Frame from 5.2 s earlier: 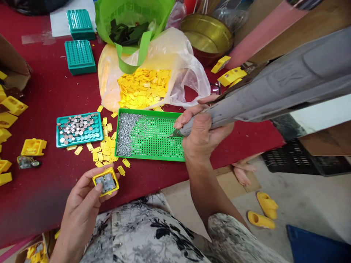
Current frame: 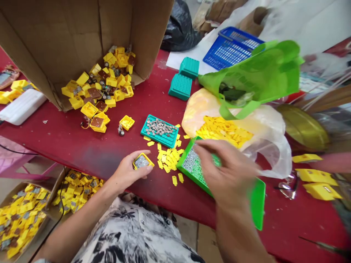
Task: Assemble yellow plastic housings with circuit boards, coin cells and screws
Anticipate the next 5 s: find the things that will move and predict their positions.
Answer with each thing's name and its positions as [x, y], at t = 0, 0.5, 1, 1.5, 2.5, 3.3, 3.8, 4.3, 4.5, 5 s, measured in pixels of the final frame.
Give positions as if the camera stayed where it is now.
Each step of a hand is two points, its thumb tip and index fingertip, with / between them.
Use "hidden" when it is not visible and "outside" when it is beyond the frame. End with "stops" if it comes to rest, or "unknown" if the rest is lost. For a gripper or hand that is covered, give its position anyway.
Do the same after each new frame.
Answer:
yellow plastic housing with fitted circuit board: [143, 163] [135, 157] [133, 152] [137, 157] [144, 163] [138, 156] stops
silver coin cell: hidden hidden hidden [138, 152] [146, 159] [137, 152] [135, 150] hidden hidden hidden
left hand: [157, 168]/[151, 154] [137, 151]/[140, 147] [130, 147]/[137, 144] [135, 151]/[140, 152] [144, 157]/[148, 158] [132, 150]/[143, 149] [131, 149]/[140, 145] [135, 150]/[139, 144] stops
right hand: [196, 151]/[192, 145] [158, 133]/[155, 135] [160, 132]/[156, 134] [142, 151]/[138, 155] [152, 157]/[147, 157] [161, 135]/[157, 137] [155, 136]/[152, 138] [141, 150]/[141, 153] [141, 150]/[141, 153] [140, 152]/[143, 155]

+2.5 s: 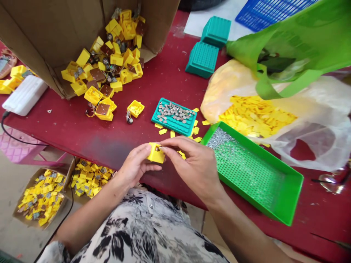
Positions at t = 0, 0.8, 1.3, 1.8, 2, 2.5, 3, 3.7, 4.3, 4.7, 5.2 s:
yellow plastic housing with fitted circuit board: [156, 153] [148, 145] [146, 142] [148, 143] [148, 144] [149, 143] [146, 146] [156, 150] [159, 155] [144, 149] [141, 150]
small yellow battery cover: hidden hidden hidden hidden [163, 131] [163, 131] [163, 131] [163, 131] [163, 131] [162, 131] [161, 139]
silver coin cell: [158, 148] [147, 141] [145, 138] hidden hidden hidden hidden hidden hidden hidden hidden
left hand: [155, 147]/[160, 147] [141, 139]/[153, 137] [140, 137]/[150, 133] [145, 139]/[149, 132] [146, 139]/[151, 132] [147, 140]/[152, 132] [150, 140]/[148, 132] [163, 146]/[157, 138] [169, 151]/[161, 143] [150, 146]/[145, 137] [144, 149]/[142, 138]
right hand: [165, 146]/[159, 147] [174, 121]/[169, 123] [166, 122]/[163, 124] [152, 139]/[151, 142] [152, 139]/[151, 141] [151, 141]/[154, 144] [165, 141]/[170, 142] [171, 151]/[162, 149] [170, 151]/[168, 157] [169, 131]/[162, 135] [166, 138]/[163, 142]

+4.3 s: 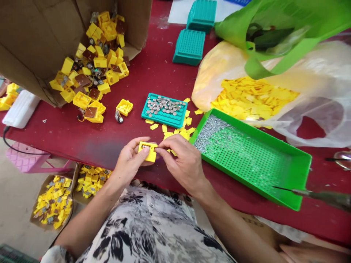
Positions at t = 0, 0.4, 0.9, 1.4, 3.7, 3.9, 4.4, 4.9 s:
yellow plastic housing with fitted circuit board: [148, 152] [134, 148] [132, 149] [136, 146] [179, 153] [186, 155] stops
grey electric screwdriver: [329, 198] [329, 198] [329, 198] hidden hidden outside outside outside
small yellow battery cover: [154, 126] [153, 127] [155, 135] [151, 138] [176, 148] [180, 149] stops
left hand: [155, 147]/[150, 139] [138, 144]/[135, 136] [134, 147]/[132, 137] [139, 148]/[135, 135] [190, 156]/[176, 141] [197, 154]/[184, 142] [197, 151]/[187, 142] [195, 151]/[185, 142]
right hand: [158, 147]/[157, 153] [158, 127]/[153, 132] [158, 134]/[156, 138] [153, 137]/[147, 136] unknown

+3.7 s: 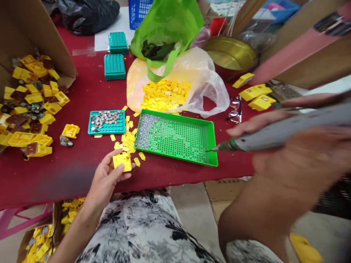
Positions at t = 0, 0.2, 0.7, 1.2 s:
yellow plastic housing with fitted circuit board: [122, 162] [127, 161] stops
grey electric screwdriver: hidden [292, 98] [271, 96] [266, 99]
small yellow battery cover: [122, 157] [126, 156] stops
left hand: [127, 163]/[121, 151] [131, 159]/[127, 150] [130, 156]/[128, 149] [129, 156]/[128, 150]

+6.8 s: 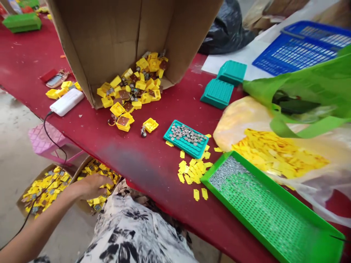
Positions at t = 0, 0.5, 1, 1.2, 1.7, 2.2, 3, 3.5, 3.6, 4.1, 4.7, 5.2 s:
open yellow plastic housing: [150, 125] [150, 125] [156, 138] [155, 142] [159, 144] [152, 144] [169, 167] [173, 171] [174, 172] [174, 172] [171, 175] [176, 188]
small circuit board with wired buzzer: [143, 132] [148, 141] [153, 149] [152, 154] [158, 156] [165, 147] [173, 151] [184, 160] [182, 160] [180, 159] [179, 161] [187, 170]
left hand: [110, 192]/[117, 195] [145, 120]/[153, 121] [151, 135]/[155, 137] [151, 137]/[154, 139] [152, 139]/[155, 141] [153, 135]/[158, 146] [166, 165]/[172, 159] [178, 176]/[180, 165] [178, 176]/[179, 166] [178, 173]/[177, 168] [182, 178]/[176, 171] [190, 192]/[183, 183]

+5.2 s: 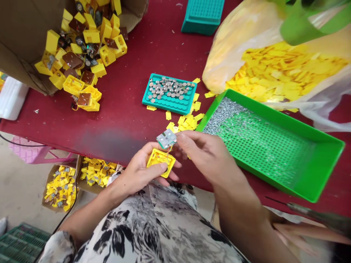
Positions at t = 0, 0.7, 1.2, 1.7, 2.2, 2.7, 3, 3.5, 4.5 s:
open yellow plastic housing: [161, 162] [154, 157] [150, 159] [151, 157] [157, 159] [160, 160] [161, 160] [157, 159] [156, 162]
small circuit board with wired buzzer: [167, 139] [161, 142] [145, 146] [149, 176] [153, 178] [158, 177] [161, 166] [160, 163] [156, 163]
left hand: [174, 163]/[167, 152] [167, 158]/[161, 156] [146, 160]/[158, 151] [159, 160]/[159, 149] [162, 158]/[164, 150] [161, 161]/[166, 146] [161, 159]/[167, 146] [166, 173]/[164, 147] [159, 161]/[160, 144]
right hand: [172, 136]/[172, 148] [160, 138]/[162, 142] [153, 145]/[150, 147] [165, 181]/[152, 181] [167, 185]/[156, 184] [175, 182]/[163, 181] [172, 164]/[163, 165] [169, 157]/[162, 159] [164, 156]/[158, 158]

